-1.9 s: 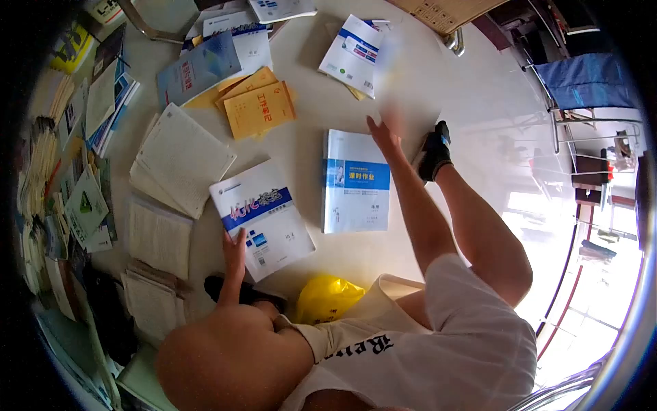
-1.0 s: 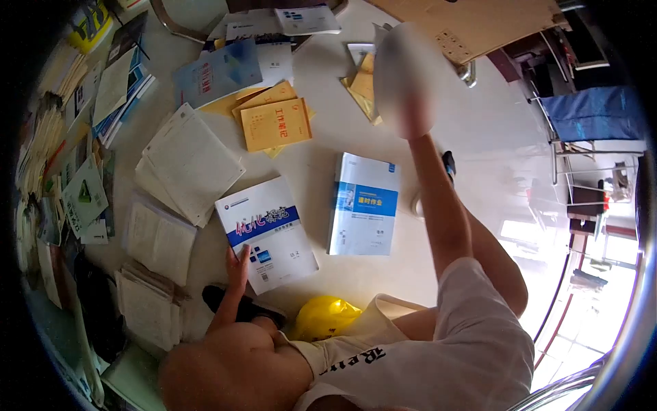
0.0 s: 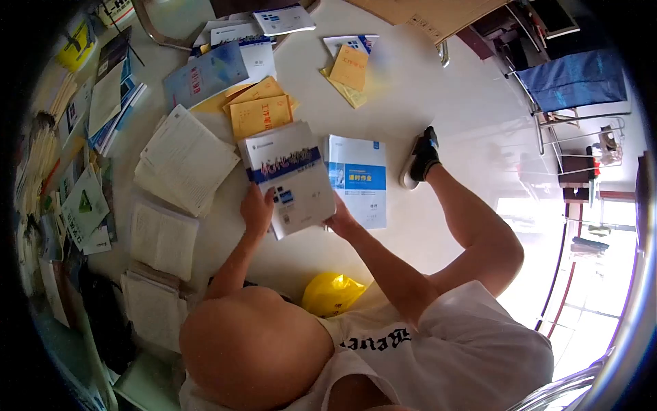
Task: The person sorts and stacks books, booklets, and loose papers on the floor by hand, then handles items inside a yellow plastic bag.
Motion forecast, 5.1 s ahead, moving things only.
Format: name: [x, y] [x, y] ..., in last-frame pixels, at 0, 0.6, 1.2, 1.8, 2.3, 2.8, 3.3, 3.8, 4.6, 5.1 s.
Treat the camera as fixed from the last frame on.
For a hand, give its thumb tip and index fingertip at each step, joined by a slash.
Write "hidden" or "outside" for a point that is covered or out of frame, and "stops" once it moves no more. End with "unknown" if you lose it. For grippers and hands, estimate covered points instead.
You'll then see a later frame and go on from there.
white workbook stack with navy stripe: [289, 180] [290, 186] [288, 186] [287, 190] [277, 197] [267, 209] [281, 180] [287, 184] [282, 199] [281, 199]
small orange notebook: [349, 68] [349, 64] [303, 99] [303, 99] [303, 99] [303, 99] [303, 99] [303, 99] hidden hidden
white workbook with navy stripe: [347, 45] [347, 45] [347, 45] [360, 45] [275, 96] hidden hidden hidden hidden hidden
white workbook with navy stripe: [255, 57] [255, 57] [255, 57] [255, 57] [255, 57] [255, 57] [256, 52] [257, 48] [269, 100] [269, 100]
white workbook with navy stripe: [284, 20] [284, 20] [284, 20] [284, 20] [284, 20] [284, 20] hidden hidden hidden [279, 32]
left hand: [270, 193]/[257, 185] [265, 195]/[253, 188] [268, 202]/[260, 200] [271, 206]/[265, 199] [262, 213]/[256, 202] [218, 221]/[213, 192] [260, 192]/[250, 189] [266, 201]/[251, 191] [265, 216]/[257, 209] [174, 183]/[181, 160]
right hand: [322, 199]/[317, 192] [352, 86]/[362, 88] [339, 82]/[344, 85] [353, 58]/[351, 49] [329, 127]/[305, 112] [316, 225]/[308, 218] [279, 124]/[282, 129] [268, 62]/[273, 60] [317, 106]/[326, 109] [258, 42]/[270, 27]

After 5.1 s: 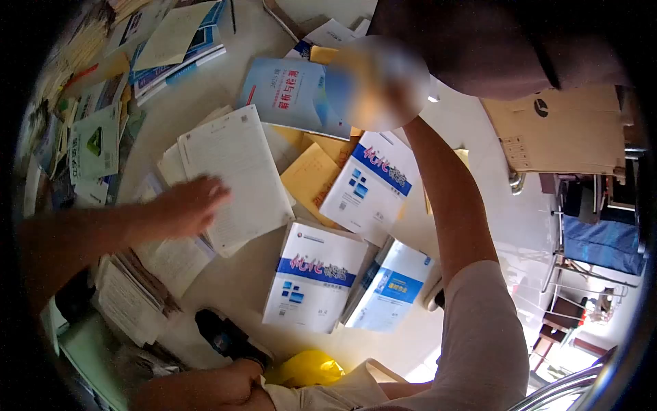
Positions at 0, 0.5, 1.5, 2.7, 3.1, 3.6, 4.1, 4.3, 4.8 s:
white workbook with navy stripe: [406, 87] [397, 89] [380, 141] [380, 141] [380, 141] [375, 119] [345, 185] [325, 227] [267, 351]
white workbook with navy stripe: hidden hidden [336, 60] [396, 166] [392, 161] [395, 157] [407, 172] [390, 193] [298, 338]
light blue booklet with red title: [295, 97] [290, 95] [256, 81] [275, 69] [284, 75] stops
tan envelope: [326, 55] [326, 55] [304, 18] [305, 33] [320, 46] stops
book with misty landscape cover: hidden hidden hidden hidden [376, 85] [408, 90] [448, 152] stops
left hand: [208, 218]/[227, 194] [339, 139]/[359, 112] [283, 16]/[276, 10] [324, 63]/[332, 47] [352, 124]/[358, 103] [365, 163]/[357, 140] [394, 165]/[391, 142] [388, 182]/[391, 143] [266, 326]/[259, 297]
right hand: [377, 83]/[398, 74] [396, 76]/[399, 73] [333, 84]/[332, 90] [388, 120]/[388, 103] [387, 74]/[402, 69] [437, 87]/[442, 84] [458, 184]/[468, 185] [436, 193]/[434, 188] [326, 310]/[322, 292]

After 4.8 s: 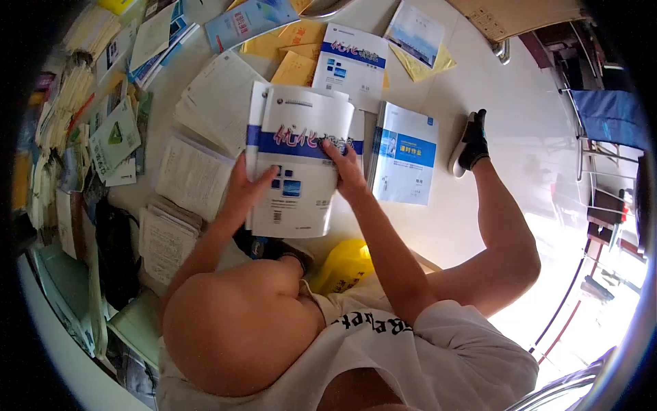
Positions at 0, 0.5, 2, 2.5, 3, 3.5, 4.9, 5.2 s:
white workbook stack with navy stripe: [328, 159] [330, 161] [326, 178] [310, 177] [310, 169] [304, 148] [312, 163] [336, 88]
white workbook with navy stripe: [300, 161] [250, 175] [297, 146] [274, 164] hidden hidden hidden hidden
left hand: [274, 169]/[265, 149] [241, 195]/[232, 178] [280, 178]/[278, 164] [271, 191]/[271, 173] [275, 191]/[259, 174] [265, 171]/[250, 156] [294, 160]/[285, 148] [324, 80]/[316, 68]
right hand: [324, 142]/[322, 139] [315, 135]/[319, 114] [312, 182]/[294, 172] [291, 178]/[281, 174] [278, 193]/[244, 152] [323, 155]/[327, 124] [329, 150]/[332, 141] [368, 70]/[365, 72]

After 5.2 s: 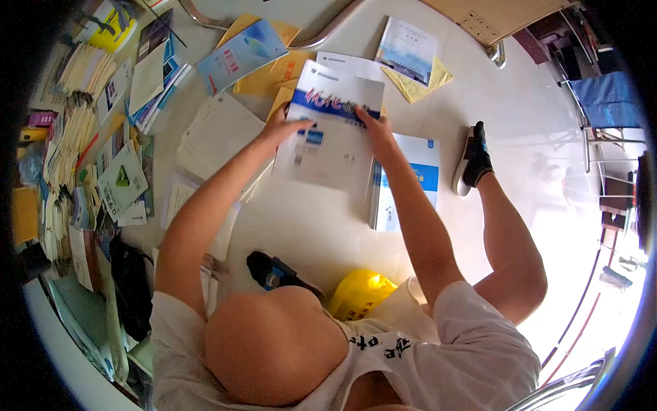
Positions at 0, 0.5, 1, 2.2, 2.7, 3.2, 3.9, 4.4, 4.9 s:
white workbook stack with navy stripe: [331, 123] [351, 94] [356, 93] [326, 203] [308, 231] [309, 223] [315, 218] [315, 226] [433, 202]
white workbook with navy stripe: [132, 214] [132, 214] [132, 214] [132, 214] [132, 214] [132, 214] [109, 217] [122, 228] [316, 223]
left hand: [314, 121]/[306, 108] [328, 100]/[310, 87] [351, 93]/[325, 69] [300, 224]/[279, 210] [297, 230]/[283, 212] [150, 209]/[150, 210] [114, 217]/[113, 221] [77, 254]/[78, 245] [277, 174]/[274, 167]
right hand: [358, 106]/[355, 106] [367, 95]/[377, 96] [374, 90]/[378, 94] [339, 216]/[342, 200] [325, 228]/[330, 206] [325, 225]/[325, 213] [331, 219]/[336, 209] [335, 221]/[338, 207] [449, 203]/[456, 194]

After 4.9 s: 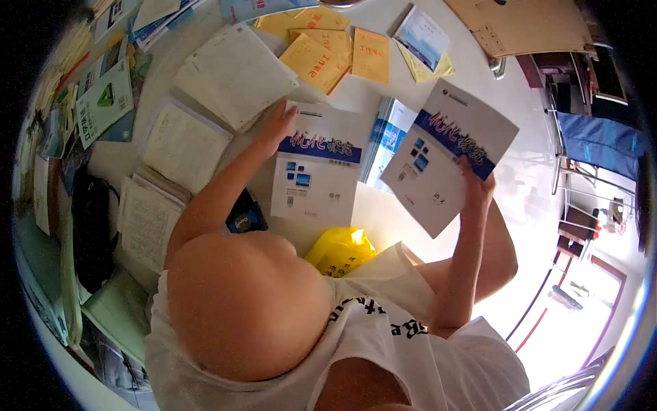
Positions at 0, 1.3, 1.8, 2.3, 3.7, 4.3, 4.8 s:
white workbook stack with navy stripe: [448, 156] [330, 152] [328, 155] [333, 140] [356, 71] [311, 42] [309, 31]
left hand: [295, 106]/[288, 101] [289, 131]/[301, 134] [313, 145]/[302, 134] [303, 160]/[285, 131] [340, 65]/[330, 62] [302, 42]/[295, 42] [163, 88]/[151, 77]
right hand: [464, 158]/[467, 154] [349, 150]/[345, 143] [347, 147]/[348, 141] [358, 144]/[364, 125] [381, 45]/[378, 53] [320, 13]/[321, 14] [279, 12]/outside

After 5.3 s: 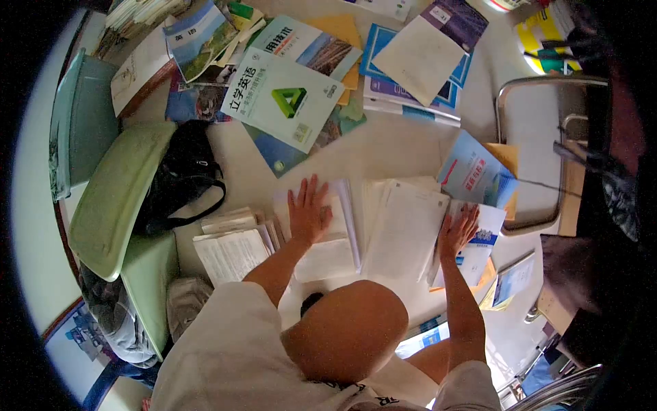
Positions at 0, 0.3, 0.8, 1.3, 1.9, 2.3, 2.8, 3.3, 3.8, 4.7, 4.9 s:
pale homework booklet with blue band: [380, 6] [380, 6] [380, 6] [380, 6] outside outside [480, 157] [447, 198] [408, 247] [452, 295] [473, 326]
right hand: [450, 215]/[468, 205] [449, 212]/[467, 202] [450, 212]/[468, 202] [385, 24]/[396, 4] [387, 12]/[388, 1] outside [494, 210]/[503, 192] [493, 267]/[498, 244] [424, 277]/[441, 267] [473, 309]/[477, 300] [485, 350]/[490, 341]

